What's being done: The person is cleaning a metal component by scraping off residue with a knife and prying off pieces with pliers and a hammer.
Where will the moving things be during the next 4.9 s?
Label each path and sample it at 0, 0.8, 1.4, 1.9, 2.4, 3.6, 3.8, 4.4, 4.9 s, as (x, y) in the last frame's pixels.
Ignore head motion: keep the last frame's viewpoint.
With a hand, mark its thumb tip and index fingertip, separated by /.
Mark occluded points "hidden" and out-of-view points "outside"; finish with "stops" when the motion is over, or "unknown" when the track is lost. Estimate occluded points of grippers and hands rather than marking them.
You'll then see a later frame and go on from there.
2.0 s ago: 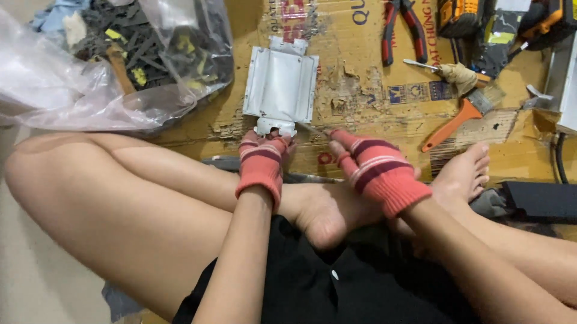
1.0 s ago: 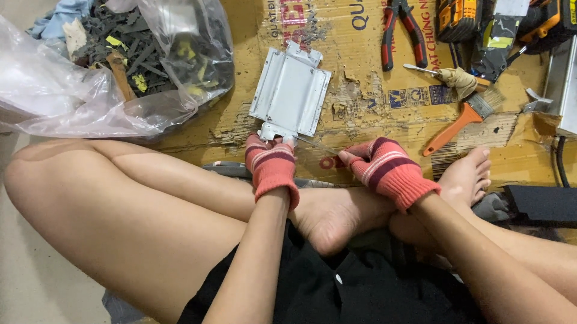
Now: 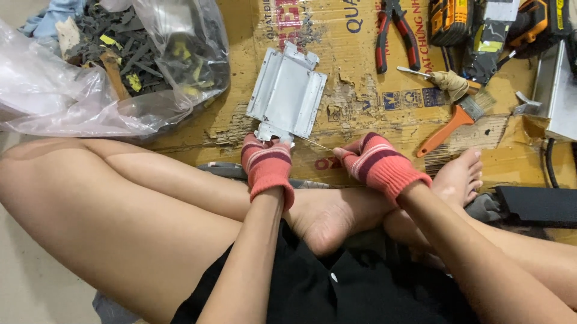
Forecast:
clean silver metal plate: (287, 94) (284, 90) (278, 88) (276, 87) (274, 87) (281, 68) (282, 68) (309, 65) (391, 61)
yellow-handled knife: (328, 149) (323, 147) (321, 133) (316, 136) (311, 139) (317, 115) (313, 115) (395, 82) hidden
left hand: (286, 143)/(263, 131) (289, 139)/(268, 136) (275, 123)/(257, 127) (275, 121)/(256, 125) (268, 124)/(246, 126) (282, 112)/(259, 105) (280, 113)/(264, 102) (292, 110)/(258, 96) (351, 87)/(335, 83)
right hand: (342, 153)/(341, 162) (341, 157)/(338, 161) (329, 141)/(326, 143) (330, 138)/(325, 138) (319, 145)/(318, 151) (326, 130)/(322, 130) (320, 126)/(318, 129) (389, 100)/(403, 82) (419, 65)/(414, 89)

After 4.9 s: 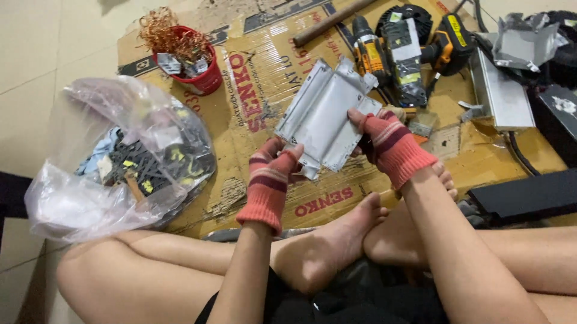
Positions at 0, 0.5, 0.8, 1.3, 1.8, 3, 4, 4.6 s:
clean silver metal plate: (326, 117) (340, 112) (338, 110) (337, 111) (335, 115) (359, 101) outside outside
left hand: (299, 146)/(291, 146) (292, 138)/(281, 135) (293, 137)/(280, 136) (297, 123)/(278, 132) (288, 138)/(272, 137) (239, 140)/(238, 152) (295, 136)/(296, 130) (371, 118)/(362, 100)
right hand: (350, 113)/(357, 131) (357, 102)/(361, 121) (357, 105)/(357, 120) (353, 106)/(354, 118) (349, 107)/(350, 120) (346, 115)/(345, 120) (571, 82)/(555, 76) (346, 106)/(335, 129)

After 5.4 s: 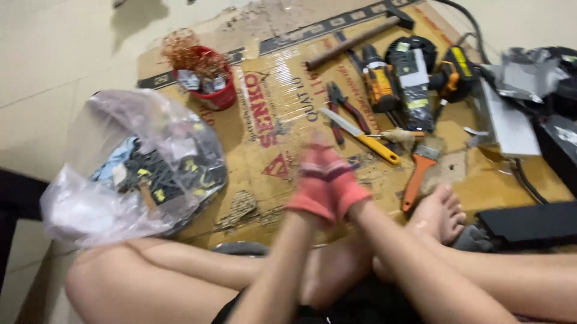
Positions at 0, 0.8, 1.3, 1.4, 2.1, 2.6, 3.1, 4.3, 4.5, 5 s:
metal plate with dark grey residue: (527, 76) (527, 76) (527, 76) (527, 76) (527, 76) (527, 76) (527, 76) (527, 76) (527, 76) (547, 73)
left hand: (342, 133)/(336, 112) (290, 86)/(281, 93) (287, 83)/(284, 100) (259, 73)/(266, 83) (378, 168)/(362, 155) (347, 145)/(345, 133) (343, 138)/(336, 139) (320, 163)/(318, 161) (306, 169)/(310, 174) (307, 181)/(310, 187)
right hand: (314, 145)/(305, 146) (301, 133)/(307, 129) (291, 162)/(300, 156) (283, 176)/(283, 179) (353, 104)/(353, 116) (349, 80)/(343, 90) (355, 90)/(333, 93) (326, 135)/(316, 135) (495, 85)/(485, 90) (533, 97)/(526, 92)

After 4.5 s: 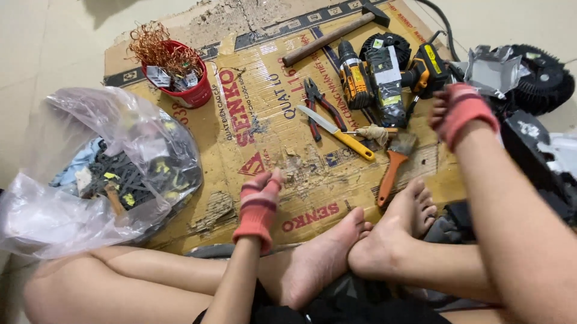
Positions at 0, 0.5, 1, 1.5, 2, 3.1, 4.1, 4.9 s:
yellow-handled knife: (337, 133) (337, 133) (337, 133) (337, 133) (316, 136) (300, 142) stops
metal plate with dark grey residue: (493, 70) (488, 79) (199, 156) (190, 186) (190, 187) (180, 189) (159, 192) (167, 173)
red and black pliers: (319, 105) (319, 105) (319, 105) (319, 105) (319, 105) (311, 100) (310, 97) (256, 204)
left hand: (280, 170)/(284, 176) (281, 182)/(284, 189) (240, 163)/(234, 163) (216, 187)/(203, 200) (234, 184)/(230, 194) (232, 183)/(234, 191) (229, 182)/(231, 184) (202, 163)/(196, 183)
right hand: (452, 88)/(443, 92) (485, 99)/(479, 94) (267, 177)/(266, 182) (320, 167)/(328, 163) (338, 143)/(353, 136) (334, 136)/(333, 113) (304, 98)/(314, 112) (285, 230)/(259, 224)

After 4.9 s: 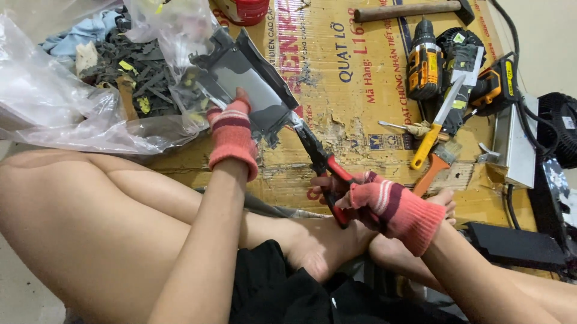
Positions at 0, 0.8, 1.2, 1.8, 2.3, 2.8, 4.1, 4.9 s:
metal plate with dark grey residue: (243, 86) (249, 93) (251, 91) (275, 87) (265, 82) (257, 80) (320, 102) (285, 82)
red and black pliers: (326, 165) (322, 155) (324, 158) (331, 161) (334, 164) (334, 160) (335, 170) (338, 159)
left hand: (243, 88)/(216, 107) (240, 96)/(237, 121) (242, 95)/(234, 117) (275, 91)/(260, 89) (264, 82)/(249, 86) (256, 78)/(235, 90) (294, 111)/(294, 101) (280, 88)/(263, 82)
right hand: (356, 204)/(313, 186) (353, 195)/(318, 163) (345, 196)/(323, 177) (348, 192)/(345, 185) (365, 198)/(321, 185) (358, 198)/(331, 187) (365, 201)/(359, 200) (357, 189)/(334, 176)

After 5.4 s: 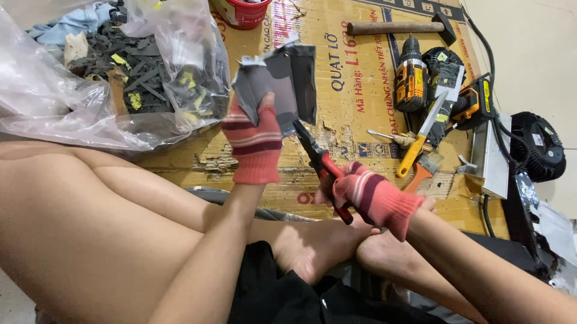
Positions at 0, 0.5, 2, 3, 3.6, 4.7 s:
metal plate with dark grey residue: (276, 89) (257, 86) (251, 93) (252, 92) (264, 99) (263, 85)
left hand: (273, 88)/(256, 83) (257, 88)/(232, 97) (248, 87)/(228, 118) (239, 94)/(237, 111) (253, 104)/(254, 118) (255, 79)/(241, 102)
right hand: (341, 202)/(324, 191) (343, 205)/(321, 191) (334, 200)/(308, 177) (335, 192)/(307, 166) (335, 200)/(307, 187) (322, 194)/(299, 187)

